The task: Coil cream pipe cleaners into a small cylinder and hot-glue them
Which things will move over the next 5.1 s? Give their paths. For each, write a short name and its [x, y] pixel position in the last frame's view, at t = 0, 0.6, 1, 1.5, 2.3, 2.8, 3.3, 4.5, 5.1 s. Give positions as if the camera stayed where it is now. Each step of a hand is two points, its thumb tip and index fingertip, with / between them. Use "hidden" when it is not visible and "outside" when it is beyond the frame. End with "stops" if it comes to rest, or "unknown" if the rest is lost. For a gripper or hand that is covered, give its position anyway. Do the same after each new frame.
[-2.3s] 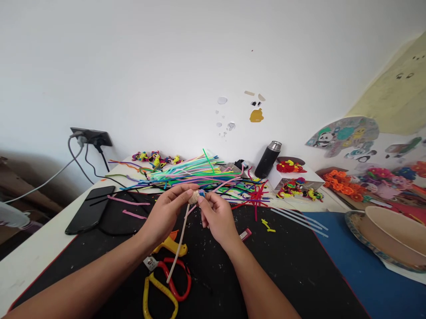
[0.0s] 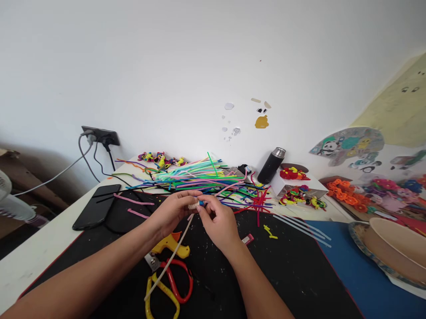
cream pipe cleaner coil with blue-purple core: [195, 205] [194, 206] [198, 203] [201, 199] [200, 201] [199, 201] [199, 198] [192, 189] [193, 190]
left hand: [200, 201]/[202, 194] [198, 201]/[203, 197] [201, 198]/[205, 196] [206, 204]/[207, 195] [208, 204]/[205, 198] [206, 205]/[207, 200] [209, 201]/[204, 197] [199, 190]/[196, 186] [199, 190]/[197, 187]
right hand: [199, 207]/[196, 200] [200, 208]/[197, 201] [202, 205]/[200, 199] [206, 199]/[205, 201] [206, 198]/[207, 204] [205, 198]/[206, 205] [208, 195]/[206, 201] [207, 196]/[201, 202] [195, 204]/[198, 213]

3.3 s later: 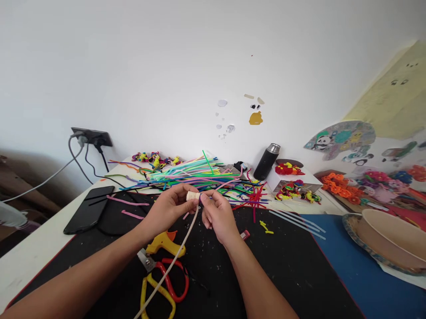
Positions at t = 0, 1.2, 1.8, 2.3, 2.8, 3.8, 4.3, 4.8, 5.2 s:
cream pipe cleaner coil with blue-purple core: [193, 197] [186, 188] [186, 188] [184, 185] [182, 184] [181, 182] [185, 184] [187, 187] [189, 189]
left hand: [202, 199]/[198, 195] [192, 188]/[189, 184] [192, 188]/[190, 185] [190, 185]/[189, 184] [188, 183]/[188, 184] [187, 183]/[187, 182] [189, 182]/[186, 187] [189, 183]/[185, 190] [192, 184]/[186, 193]
right hand: [202, 193]/[200, 199] [200, 194]/[196, 200] [189, 203]/[192, 212] [192, 200]/[194, 209] [192, 201]/[192, 206] [195, 197]/[195, 205] stops

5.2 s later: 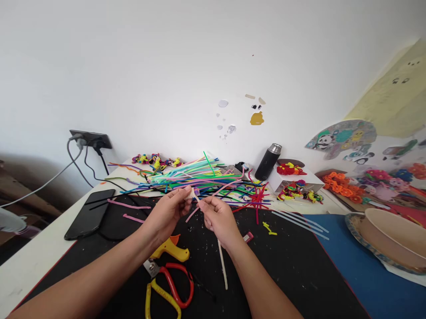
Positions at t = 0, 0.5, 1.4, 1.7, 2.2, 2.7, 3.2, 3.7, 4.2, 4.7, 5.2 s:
cream pipe cleaner coil with blue-purple core: [192, 192] [193, 198] [192, 201] [193, 200] [194, 199] [194, 196] [193, 195] [193, 194] [194, 195] [196, 196] [195, 198]
left hand: [195, 188]/[189, 196] [198, 189]/[189, 205] [198, 190]/[185, 212] [198, 189]/[190, 212] [199, 190]/[196, 201] [203, 202]/[200, 198] [203, 198]/[196, 196] [202, 195]/[195, 197] [201, 194]/[195, 203] [200, 194]/[193, 204] [200, 193]/[189, 208]
right hand: [199, 201]/[201, 207] [198, 201]/[198, 203] [195, 205]/[191, 202] [197, 203]/[192, 200] [199, 201]/[196, 201] [200, 200]/[198, 202] [203, 198]/[198, 204] [201, 200]/[197, 205] [200, 201]/[196, 206] [199, 201]/[197, 207] [199, 201]/[201, 208]

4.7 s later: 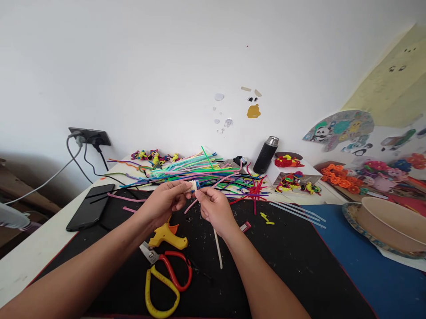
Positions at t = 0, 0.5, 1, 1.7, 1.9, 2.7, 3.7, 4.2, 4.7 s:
left hand: [196, 183]/[190, 194] [196, 181]/[186, 198] [197, 183]/[192, 202] [201, 192]/[194, 190] [197, 188]/[191, 186] [196, 183]/[187, 188] [194, 184]/[186, 196] [194, 182]/[187, 199] [201, 194]/[197, 187]

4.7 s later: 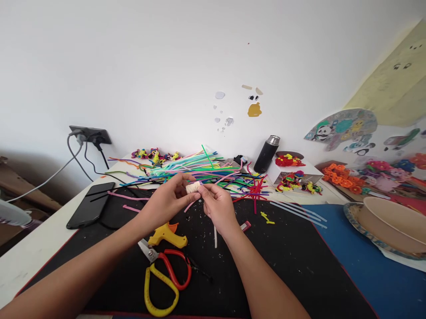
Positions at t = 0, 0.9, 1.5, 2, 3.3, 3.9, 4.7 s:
left hand: [201, 193]/[196, 186] [202, 188]/[195, 187] [197, 181]/[192, 188] [197, 182]/[190, 195] [195, 180]/[187, 208] [201, 190]/[194, 193] [198, 186]/[189, 189]
right hand: [199, 185]/[196, 190] [198, 186]/[195, 196] [197, 187]/[194, 198] [196, 188]/[195, 199] [199, 186]/[197, 190] [199, 185]/[198, 191] [197, 186]/[194, 196]

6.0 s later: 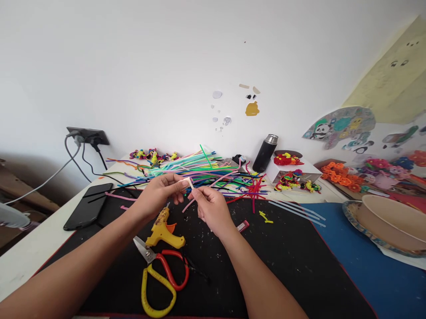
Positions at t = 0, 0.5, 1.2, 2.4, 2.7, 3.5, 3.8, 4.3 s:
left hand: [191, 182]/[186, 187] [190, 183]/[185, 190] [189, 182]/[182, 195] [198, 196]/[193, 192] [195, 189]/[189, 189] [198, 186]/[188, 189] [196, 183]/[189, 188] [192, 183]/[186, 193]

